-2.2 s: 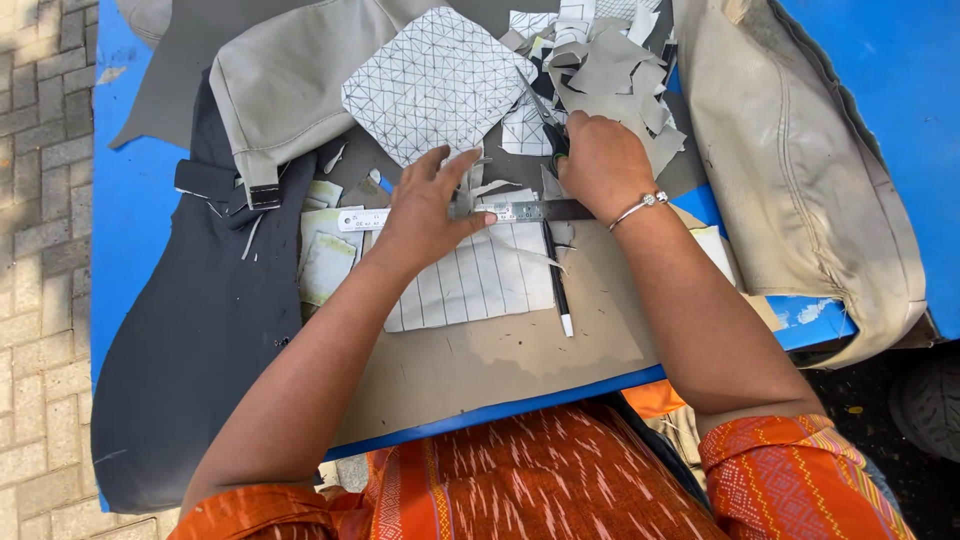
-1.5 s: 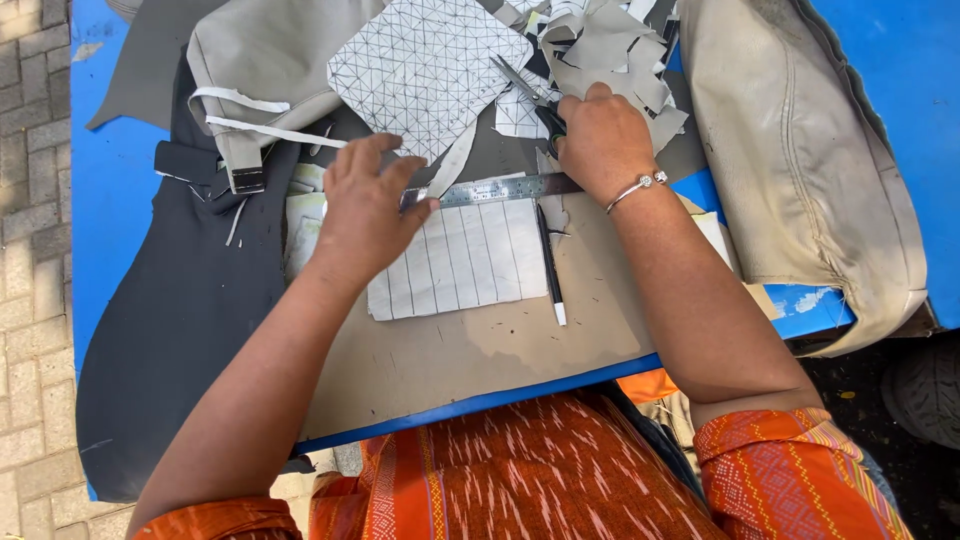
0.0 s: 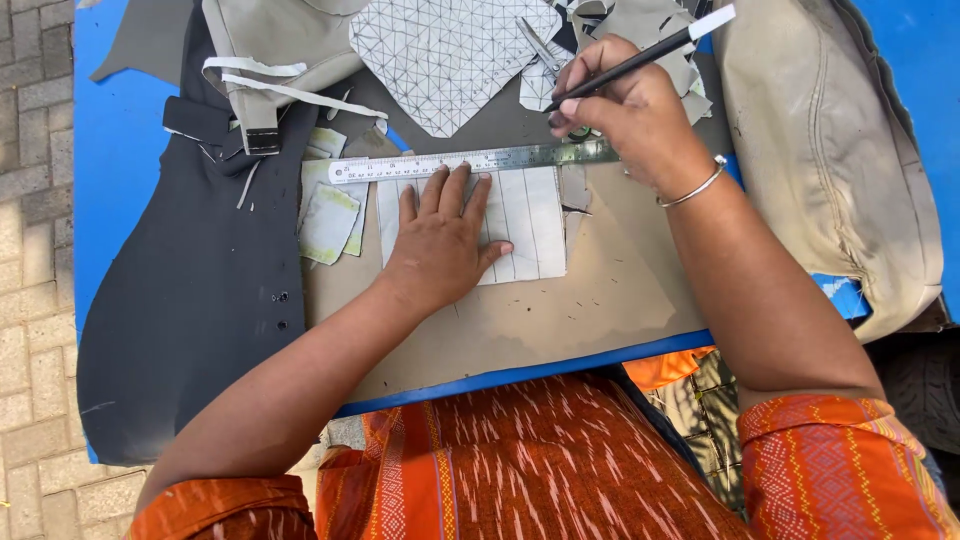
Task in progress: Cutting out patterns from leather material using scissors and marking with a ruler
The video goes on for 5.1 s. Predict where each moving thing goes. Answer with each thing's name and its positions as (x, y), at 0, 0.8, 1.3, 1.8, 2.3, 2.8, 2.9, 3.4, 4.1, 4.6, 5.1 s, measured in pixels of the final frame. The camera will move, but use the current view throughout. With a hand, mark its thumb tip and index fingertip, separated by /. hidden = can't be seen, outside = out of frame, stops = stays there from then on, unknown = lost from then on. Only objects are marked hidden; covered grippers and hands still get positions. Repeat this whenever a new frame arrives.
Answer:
steel ruler: (473, 159) (453, 176) (462, 186) (472, 208) (493, 239) (495, 245) (493, 241) (486, 248) (460, 192) (449, 176) (456, 160)
black pen with white cap: (642, 58) (552, 176) (571, 171) (562, 156) (564, 158) (547, 182) (551, 169) (601, 118) (590, 176) (560, 170) (565, 165)
white rectangular piece with parallel lines: (477, 228) (468, 218) (469, 209) (472, 218) (488, 252) (490, 264) (486, 251) (490, 267) (451, 230) (446, 202) (449, 187)
gray rectangular leather piece with grid-marked back: hidden (459, 150) (459, 150) (459, 150) (459, 150) (459, 178) (454, 163) (453, 69) (574, 223) stops
left hand: (507, 243)/(482, 177) (516, 280)/(498, 218) (528, 285)/(506, 211) (486, 258)/(498, 259) (534, 302)/(509, 305) (493, 273)/(482, 208) (493, 263)/(479, 210) (479, 253)/(482, 220) (448, 211)/(442, 180) (483, 272)/(491, 232) (506, 253)/(494, 197)
right hand: (564, 104)/(573, 88) (544, 180)/(518, 146) (557, 180)/(531, 150) (543, 153)/(527, 128) (558, 142)/(538, 131) (530, 170)/(529, 165) (542, 145)/(534, 146) (594, 73)/(589, 64) (544, 190)/(531, 164) (583, 188)/(538, 127) (574, 170)/(541, 135)

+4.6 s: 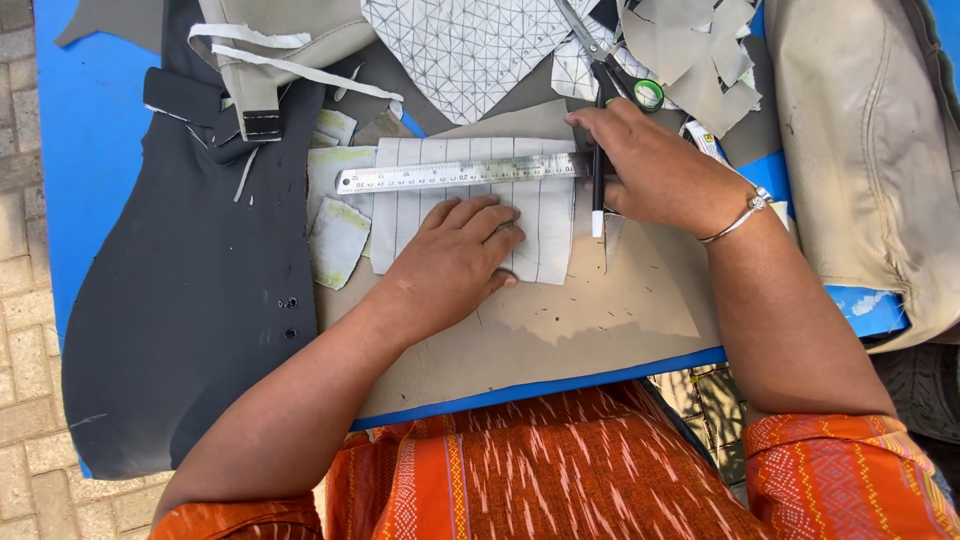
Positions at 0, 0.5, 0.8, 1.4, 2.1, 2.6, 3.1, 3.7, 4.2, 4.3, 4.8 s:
steel ruler: (473, 172) (481, 155) (477, 129) (520, 91) (539, 131) (543, 133) (543, 132) (554, 132) (570, 121) (568, 120) (577, 133)
black pen with white cap: (598, 171) (605, 167) (602, 162) (645, 133) (639, 164) (637, 161) (638, 160) (618, 161) (627, 154) (612, 160) (597, 159)
white rectangular piece with parallel lines: (474, 207) (478, 190) (474, 198) (501, 211) stops
small white patches with yellowish edges: (341, 213) (341, 213) (341, 213) (341, 213) (341, 213) (334, 198) (334, 191) (339, 168) (431, 168) (501, 220) (482, 187)
left hand: (508, 280)/(519, 236) (533, 259)/(523, 198) (509, 234)/(521, 212) (479, 222)/(467, 179) (365, 194)/(278, 137) (354, 185)/(287, 131) (352, 175)/(297, 164) (349, 172)/(307, 143) (445, 170)/(392, 126) (478, 203)/(427, 127) (374, 198)/(350, 153)
right hand: (622, 192)/(575, 122) (612, 171)/(579, 131) (598, 158)/(580, 119) (636, 139)/(625, 98) (643, 170)/(619, 119) (641, 165)/(617, 118) (641, 163)/(618, 118) (607, 177)/(601, 123) (612, 157)/(615, 107) (599, 159)/(610, 105) (477, 299)/(443, 256)

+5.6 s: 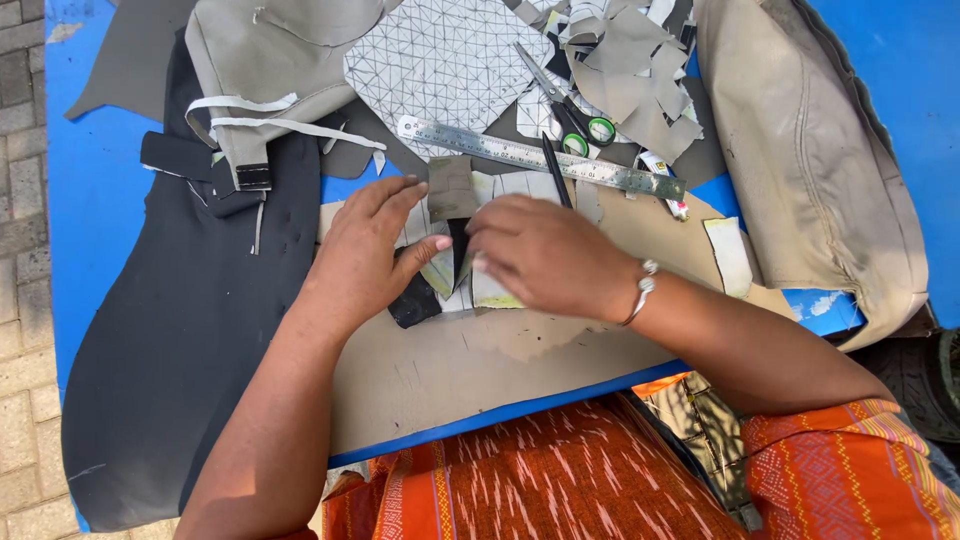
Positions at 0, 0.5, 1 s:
small white patches with yellowish edges: (483, 270) (488, 248) (488, 248)
left hand: (443, 238)/(425, 186) (475, 290)/(442, 217) (466, 238)/(450, 224)
right hand: (480, 262)/(471, 252) (645, 152)/(643, 126) (538, 144)/(525, 149)

